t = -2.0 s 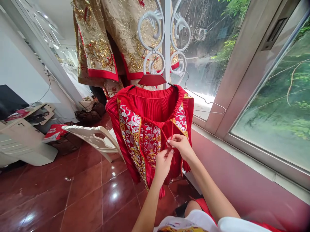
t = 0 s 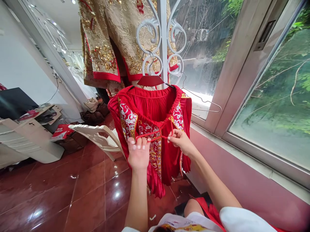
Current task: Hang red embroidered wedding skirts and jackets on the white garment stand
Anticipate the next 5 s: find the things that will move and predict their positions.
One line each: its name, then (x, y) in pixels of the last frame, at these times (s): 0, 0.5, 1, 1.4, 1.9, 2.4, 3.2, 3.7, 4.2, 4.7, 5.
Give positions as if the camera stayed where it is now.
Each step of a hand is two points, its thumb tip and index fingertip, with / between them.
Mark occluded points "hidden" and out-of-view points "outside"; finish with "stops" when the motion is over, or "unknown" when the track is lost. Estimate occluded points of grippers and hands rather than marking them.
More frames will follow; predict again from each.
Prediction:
red embroidered pleated skirt: (152, 138) (154, 138) (153, 138) (154, 138) (154, 139) (157, 138) (155, 138) (155, 139) (155, 139) (157, 134) (157, 133)
left hand: (141, 143)/(145, 142) (147, 131)/(141, 136) (113, 125)/(102, 123) (160, 115)/(157, 115) (158, 109)/(158, 108) (146, 104)/(147, 105) (161, 99)/(162, 100) (155, 102)/(156, 103) (156, 98)/(154, 97) stops
right hand: (167, 138)/(171, 138) (176, 121)/(177, 124) (177, 111)/(178, 114) (165, 107)/(165, 108) (163, 106)/(169, 110) (174, 99)/(181, 102) (164, 98)/(159, 98) (168, 101)/(167, 102) (168, 94)/(170, 95) (175, 94)/(170, 93) (176, 97)/(174, 99)

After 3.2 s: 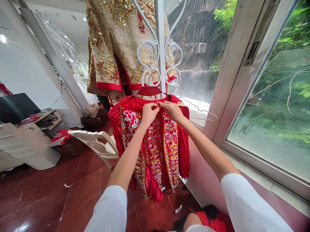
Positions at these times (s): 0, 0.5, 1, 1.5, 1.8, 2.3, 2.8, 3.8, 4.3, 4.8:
red embroidered pleated skirt: (152, 146) (152, 147) (152, 147) (154, 142) (154, 141) (154, 141) (155, 142) (156, 138) (157, 142) (151, 144)
left hand: (159, 108)/(159, 109) (153, 111)/(154, 112) (154, 107)/(152, 106) (155, 107)/(151, 105) (154, 108)/(151, 106) (150, 105)/(147, 104) (150, 98)/(150, 99) (129, 96)/(129, 99) (121, 113)/(119, 117) unknown
right hand: (161, 107)/(157, 106) (166, 109)/(165, 110) (165, 103)/(168, 105) (172, 103)/(168, 102) (173, 106)/(171, 108) (174, 103)/(177, 108) (175, 90)/(174, 101) (174, 89)/(175, 96) (174, 94)/(174, 98) (174, 98)/(174, 100)

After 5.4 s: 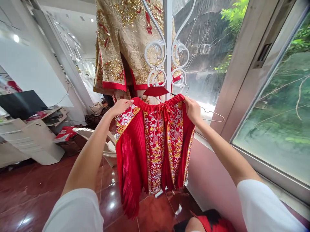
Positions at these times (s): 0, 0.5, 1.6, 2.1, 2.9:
red embroidered pleated skirt: (154, 147) (158, 147) (155, 146) (153, 150) (154, 154)
left hand: (134, 102)/(125, 108) (132, 98)/(130, 105) (131, 98)/(132, 104) (148, 115)/(146, 117) (151, 102)/(154, 107)
right hand: (185, 102)/(181, 96) (180, 92)/(180, 98) (178, 96)/(177, 97) (172, 110)/(173, 108) (181, 96)/(172, 98)

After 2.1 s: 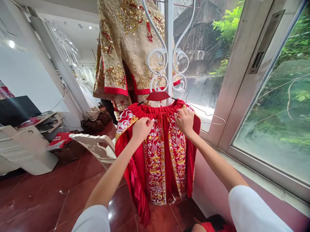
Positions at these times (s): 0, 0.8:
left hand: (151, 119)/(150, 122) (155, 107)/(157, 112)
right hand: (175, 113)/(175, 112) (184, 100)/(174, 102)

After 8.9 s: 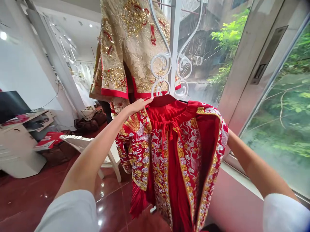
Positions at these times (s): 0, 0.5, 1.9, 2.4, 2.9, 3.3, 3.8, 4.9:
red embroidered jacket: (170, 155) (163, 154) (151, 147) (160, 149) (164, 147) (160, 150) (159, 149) (156, 153)
left hand: (155, 101)/(151, 108) (151, 109)/(147, 110) (175, 120)/(180, 121) (144, 129)/(147, 122) (137, 115)/(132, 115) (135, 105)/(126, 111) (141, 110)/(136, 107) (157, 164)/(158, 166)

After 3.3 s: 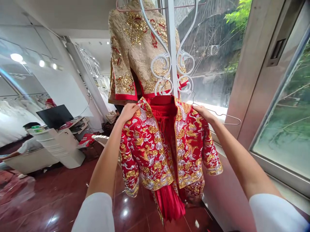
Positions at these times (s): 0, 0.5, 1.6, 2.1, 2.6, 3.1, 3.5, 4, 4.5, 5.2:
red embroidered jacket: (166, 143) (165, 143) (163, 146) (166, 139) (166, 136) (165, 136) (163, 134) (162, 132) (163, 130) (162, 130)
left hand: (141, 104)/(134, 111) (146, 108)/(143, 106) (165, 157)/(166, 159) (170, 152)/(172, 153) (164, 180)/(167, 180) (169, 181)/(169, 180) (176, 182)/(178, 185) (181, 185)/(179, 187) (180, 186)/(179, 185) (181, 188)/(178, 185)
right hand: (191, 107)/(191, 113) (185, 106)/(184, 107) (186, 143)/(186, 145) (172, 143)/(172, 143) (184, 170)/(187, 169) (183, 176)/(185, 177) (183, 185)/(184, 182) (183, 187)/(185, 185) (183, 192)/(185, 189) (182, 192)/(184, 191)

